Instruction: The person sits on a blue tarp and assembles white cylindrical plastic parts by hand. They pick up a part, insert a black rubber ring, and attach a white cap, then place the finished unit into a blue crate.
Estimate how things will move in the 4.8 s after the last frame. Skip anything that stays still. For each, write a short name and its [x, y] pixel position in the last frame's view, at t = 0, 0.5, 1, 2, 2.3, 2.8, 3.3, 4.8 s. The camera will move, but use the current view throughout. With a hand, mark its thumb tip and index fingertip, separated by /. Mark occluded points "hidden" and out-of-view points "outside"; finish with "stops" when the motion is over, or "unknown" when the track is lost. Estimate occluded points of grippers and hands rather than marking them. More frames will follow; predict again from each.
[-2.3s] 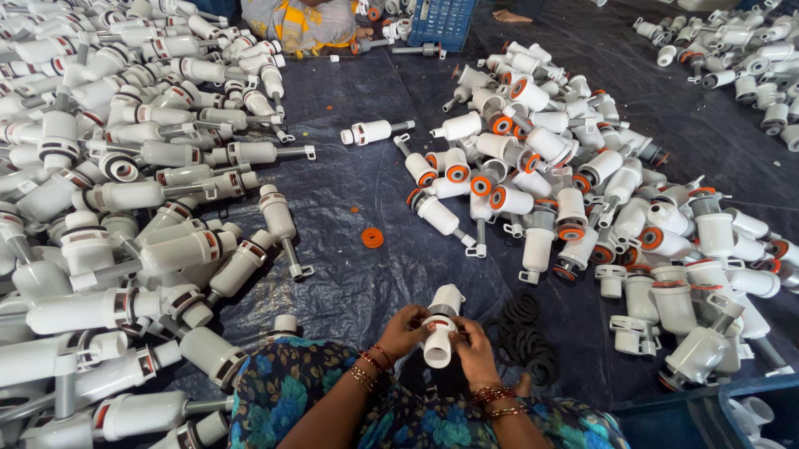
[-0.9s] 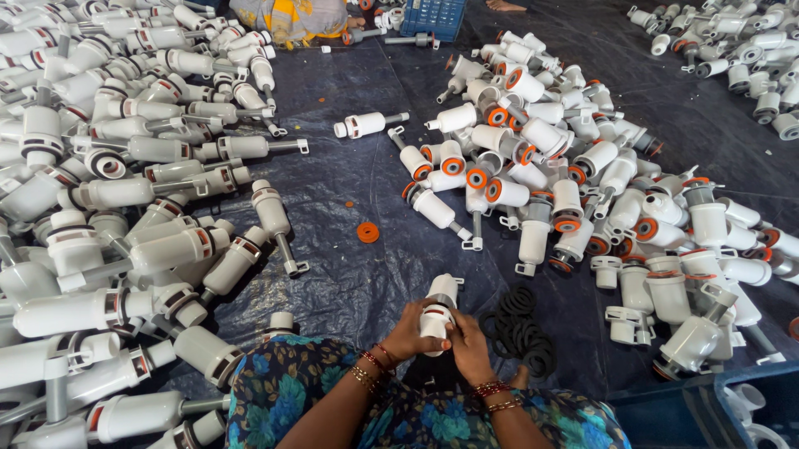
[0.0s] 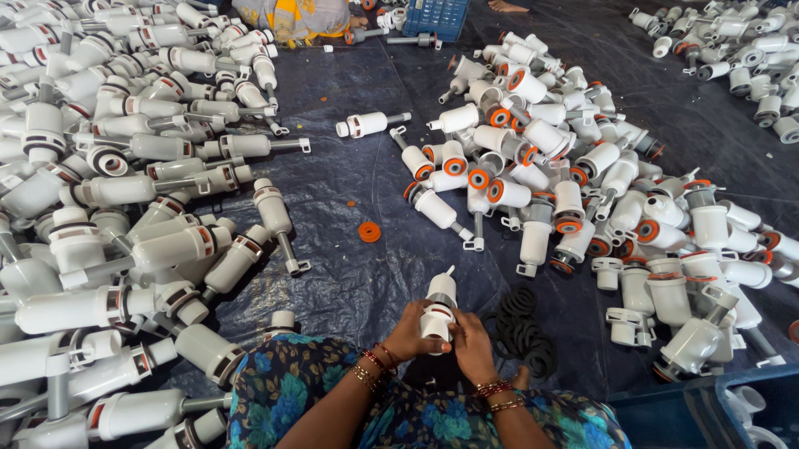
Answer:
white flush valve with grey stem: [441, 301] [436, 306] [443, 310] [438, 315] [450, 321] [462, 324] [460, 331] [465, 322]
left hand: [448, 350]/[431, 303] [421, 310]/[425, 286] [369, 273]/[414, 282] [430, 289]/[426, 282] [444, 292]/[439, 283] [460, 304]/[455, 275] [467, 314]/[463, 294] [465, 309]/[452, 279]
right hand: [452, 323]/[452, 310] [443, 328]/[461, 294] [448, 335]/[469, 296] [435, 338]/[458, 303] [442, 343]/[466, 305] [438, 358]/[470, 304] [439, 361]/[457, 311] [445, 354]/[467, 302]

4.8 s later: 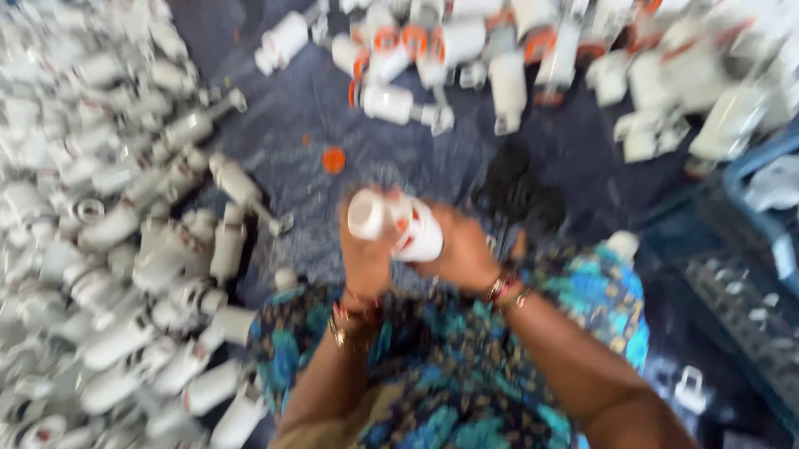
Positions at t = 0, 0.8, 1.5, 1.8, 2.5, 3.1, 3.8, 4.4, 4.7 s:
white flush valve with grey stem: [412, 229] [413, 237] [415, 247] [409, 259] [412, 267] [408, 247] [405, 246] [404, 271] [398, 289]
left hand: [398, 220]/[374, 192] [412, 238]/[394, 204] [416, 241]/[402, 219] [408, 261]/[399, 217] [418, 245]/[409, 225] [408, 236]/[390, 216] [411, 240]/[391, 220] [414, 283]/[398, 261] [401, 303]/[390, 277]
right hand: [410, 266]/[414, 205] [411, 278]/[407, 221] [408, 282]/[403, 219] [408, 294]/[402, 228] [408, 294]/[397, 231] [388, 272]/[405, 215] [390, 272]/[402, 216] [390, 297]/[400, 242] [407, 323]/[384, 261]

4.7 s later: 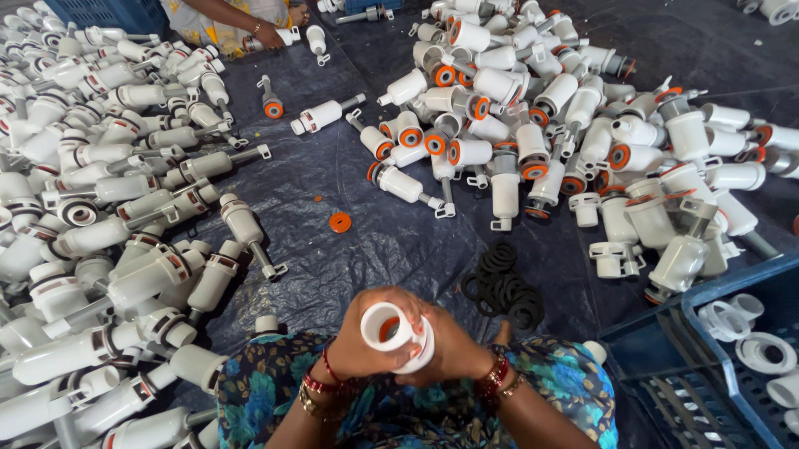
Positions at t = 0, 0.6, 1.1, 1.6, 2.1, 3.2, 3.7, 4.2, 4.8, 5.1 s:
white flush valve with grey stem: [407, 342] [363, 292] [376, 299] [397, 316] [403, 321] [402, 306] [402, 302] [402, 302] [398, 296] [400, 296]
black rubber ring: hidden hidden hidden hidden hidden hidden hidden [520, 278] [458, 257] [410, 292]
left hand: [416, 350]/[410, 325] [304, 273]/[318, 275] [345, 283]/[336, 275] [395, 296]/[383, 288] [405, 312]/[396, 296] [423, 312]/[404, 293] [422, 310]/[404, 287] [423, 309]/[405, 287] [418, 304]/[402, 284] [387, 303]/[401, 281]
right hand: [403, 381]/[391, 317] [461, 292]/[466, 279] [410, 324]/[428, 285] [401, 338]/[408, 295] [387, 342]/[398, 303] [506, 311]/[520, 275] [516, 298]/[515, 279] [525, 293]/[527, 277] [471, 262]/[473, 245] [419, 293]/[413, 280]

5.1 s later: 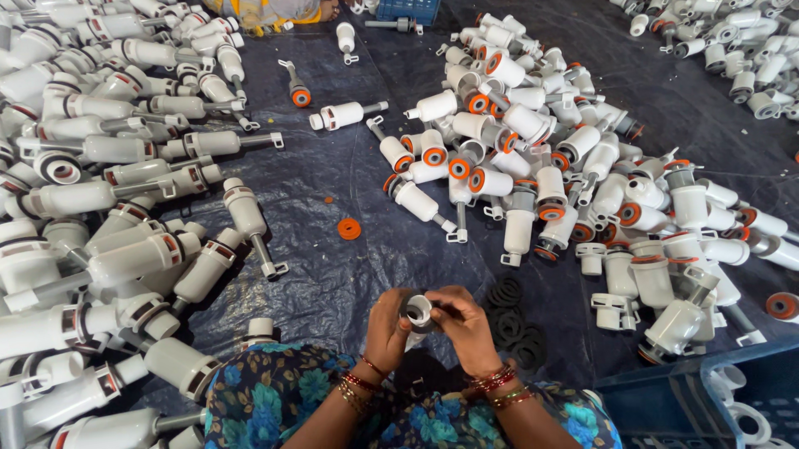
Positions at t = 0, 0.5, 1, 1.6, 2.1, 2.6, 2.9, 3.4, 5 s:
white flush valve with grey stem: [417, 314] [417, 310] [418, 309] [423, 310] [390, 315] hidden hidden hidden hidden
black rubber ring: [422, 311] [415, 298] [418, 304] [424, 312] [381, 322] hidden hidden hidden hidden
white valve body with orange seal: [518, 227] [518, 227] [518, 227] [518, 227] [518, 227] [518, 227] [524, 220] [482, 207] [389, 284]
left hand: [408, 321]/[416, 299] [403, 303]/[406, 278] [408, 301]/[416, 282] [415, 306]/[410, 286] [407, 327]/[386, 300] [372, 294]/[344, 260] [380, 298]/[369, 268] [371, 292]/[362, 277] [364, 308]/[361, 301]
right hand: [431, 313]/[426, 299] [425, 318]/[421, 286] [423, 317]/[425, 283] [420, 314]/[427, 285] [443, 319]/[430, 291] [502, 256]/[515, 246] [499, 254]/[514, 246] [553, 236]/[561, 234] outside

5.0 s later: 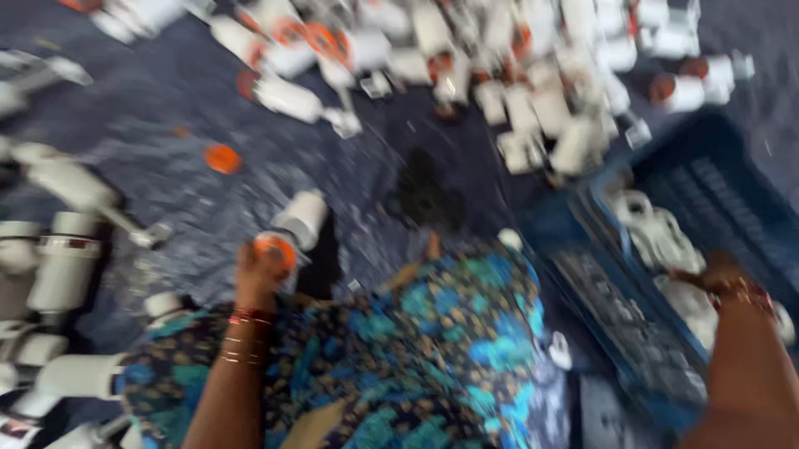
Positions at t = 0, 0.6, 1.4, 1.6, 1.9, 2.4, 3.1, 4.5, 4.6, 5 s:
white valve body with orange seal: [298, 223] [320, 226] [332, 217] [334, 216] [337, 221] [331, 215] [331, 205] hidden hidden [351, 235]
white slotted cap: hidden [655, 311] [511, 209] [520, 172] stops
small white plastic clip: hidden hidden hidden [532, 238] [505, 212] [508, 212] hidden hidden hidden hidden
small white plastic clip: [559, 350] [559, 350] [559, 350] [559, 350] [559, 350] [559, 350] [559, 350] outside outside outside
left hand: [277, 257]/[274, 251] [278, 247]/[275, 244] [290, 244]/[286, 239] [292, 244]/[288, 240] [298, 251]/[296, 249] [290, 249]/[284, 242] [284, 238]/[281, 227] unknown
right hand: [731, 303]/[761, 293] [634, 317]/[642, 309] [516, 211]/[529, 199] [523, 236]/[532, 223] [529, 277]/[529, 254] [508, 214]/[503, 203] [582, 371]/[602, 361] outside outside outside

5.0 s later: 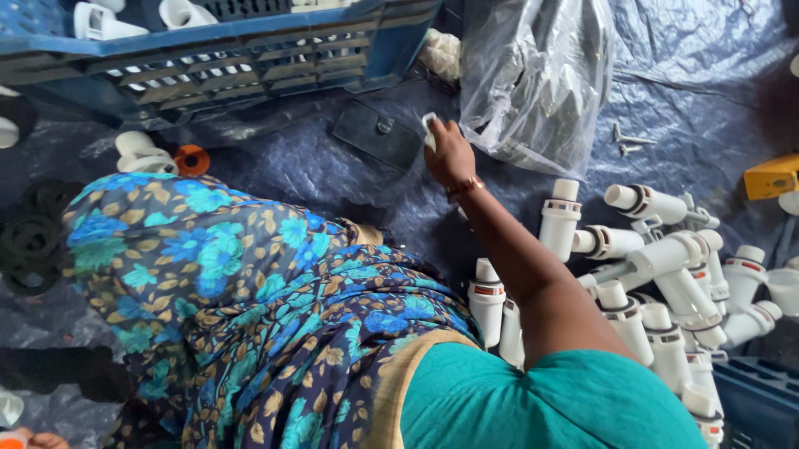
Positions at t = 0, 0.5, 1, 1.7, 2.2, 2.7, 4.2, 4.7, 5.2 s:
white valve body with orange seal: [8, 414] outside outside outside [3, 414] outside outside outside outside
white slotted cap: [144, 155] [144, 155] [144, 155] [144, 155] [141, 178] outside outside outside [17, 447]
clear plastic bag of parts: [534, 85] [532, 68] [518, 90] [518, 90] hidden hidden hidden hidden hidden
right hand: [430, 145]/[432, 124] [437, 92]/[441, 89] [418, 152]/[424, 131] [264, 206]/[268, 192] [156, 189]/[125, 164] outside [135, 374]/[131, 367] [110, 415]/[97, 415] outside

